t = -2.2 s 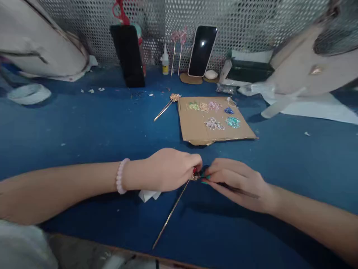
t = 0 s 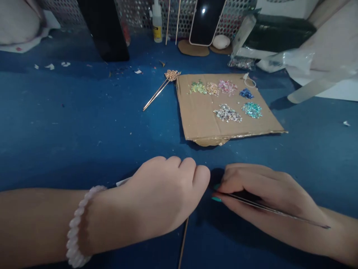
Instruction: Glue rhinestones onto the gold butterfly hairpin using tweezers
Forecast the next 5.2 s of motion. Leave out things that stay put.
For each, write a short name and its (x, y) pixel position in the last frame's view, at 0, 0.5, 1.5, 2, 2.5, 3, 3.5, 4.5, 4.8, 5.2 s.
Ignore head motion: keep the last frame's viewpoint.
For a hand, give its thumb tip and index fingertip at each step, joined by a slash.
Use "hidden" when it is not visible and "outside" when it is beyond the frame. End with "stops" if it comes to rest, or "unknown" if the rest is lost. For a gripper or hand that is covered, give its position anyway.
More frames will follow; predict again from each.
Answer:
metal tweezers: (263, 207) (267, 208) (269, 208) (269, 210) (269, 212) (269, 213) (270, 217) (267, 212) (267, 218) (268, 222)

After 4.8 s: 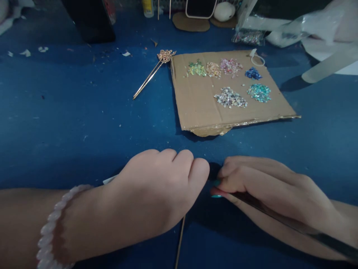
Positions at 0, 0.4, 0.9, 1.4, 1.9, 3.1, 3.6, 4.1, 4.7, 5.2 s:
gold butterfly hairpin: (183, 226) (183, 226) (183, 225) (183, 226) (183, 226) (181, 228) (182, 229) (182, 228) (182, 229) (178, 232)
metal tweezers: (275, 217) (276, 222) (272, 214) (270, 215) (271, 214) (265, 210) (267, 215) (267, 213) (268, 214) (277, 183)
left hand: (183, 176)/(184, 188) (180, 176)/(183, 187) (183, 175)/(184, 186) (183, 174)/(184, 186) (182, 174)/(183, 186) (183, 174)/(184, 187) (183, 174)/(183, 188) (183, 173)/(184, 187) (184, 175)/(183, 188) (189, 184)/(185, 187)
right hand: (223, 192)/(221, 203) (226, 190)/(224, 206) (226, 191)/(218, 201) (228, 189)/(221, 200) (230, 186)/(225, 201) (229, 190)/(219, 199) (236, 186)/(221, 199) (229, 192)/(223, 201) (234, 189)/(223, 204) (219, 180)/(223, 183)

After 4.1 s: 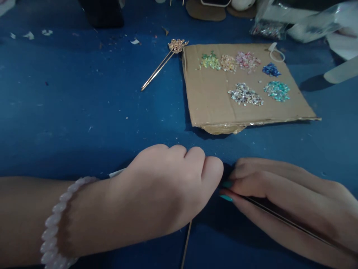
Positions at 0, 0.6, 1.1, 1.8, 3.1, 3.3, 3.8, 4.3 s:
gold butterfly hairpin: (190, 228) (189, 228) (185, 231) (188, 218) (189, 223) stops
metal tweezers: (285, 220) (287, 221) (299, 189) (263, 180) (271, 202) (273, 203) (272, 199) (270, 196)
left hand: (192, 171)/(192, 186) (192, 173)/(191, 186) (197, 183)/(193, 186) (193, 176)/(194, 174) (194, 174)/(193, 177) stops
right hand: (241, 194)/(233, 202) (249, 191)/(233, 205) (231, 180)/(235, 184) (236, 179)/(241, 179) (239, 179)/(243, 200) (242, 181)/(246, 204) (239, 179)/(243, 198) (238, 180)/(238, 193)

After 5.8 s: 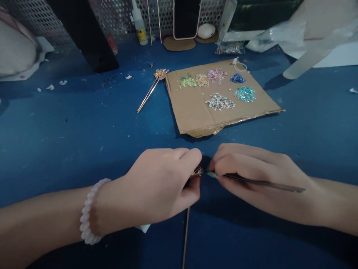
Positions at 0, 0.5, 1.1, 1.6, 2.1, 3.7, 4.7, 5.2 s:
metal tweezers: (252, 182) (253, 183) (257, 188) (258, 191) (256, 189) (249, 177) hidden hidden
right hand: (218, 169)/(221, 183) (219, 174)/(220, 182) (220, 175)/(218, 186) (222, 173)/(218, 188) (221, 176)/(223, 190) (217, 167)/(224, 184) unknown

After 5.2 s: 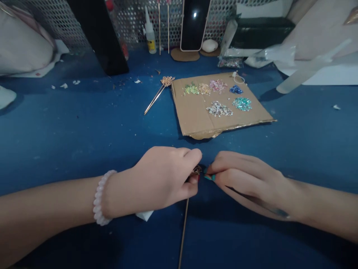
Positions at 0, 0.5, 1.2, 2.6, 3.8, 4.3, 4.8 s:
metal tweezers: hidden (238, 190) (238, 190) (235, 189) (247, 193) (257, 198) (248, 181)

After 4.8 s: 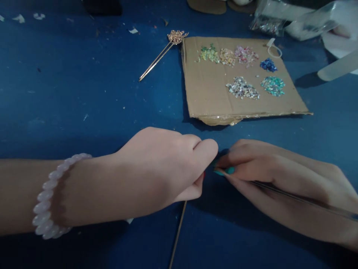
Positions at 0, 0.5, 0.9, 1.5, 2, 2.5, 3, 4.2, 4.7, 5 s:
gold butterfly hairpin: (183, 211) (183, 212) (184, 212) (184, 210) (185, 210) (185, 210) (185, 210) (230, 203) (218, 190) (219, 190)
metal tweezers: (282, 193) (280, 205) (283, 181) (281, 189) (281, 190) (284, 191) (272, 216) (303, 198) (285, 188) (261, 201)
left hand: (186, 167)/(188, 169) (187, 168)/(189, 168) (188, 169)/(189, 168) (185, 169)/(188, 174) (183, 167)/(187, 172) (184, 167)/(189, 172) (193, 168)/(188, 170) (192, 177)/(201, 152) (191, 170)/(189, 162) (188, 170)/(179, 168)
right hand: (235, 175)/(237, 186) (242, 177)/(230, 188) (235, 170)/(242, 183) (237, 176)/(229, 184) (231, 180)/(230, 190) (239, 175)/(230, 186) (247, 203)/(227, 191) (250, 177)/(236, 177) (237, 181)/(232, 189) (237, 184)/(233, 201)

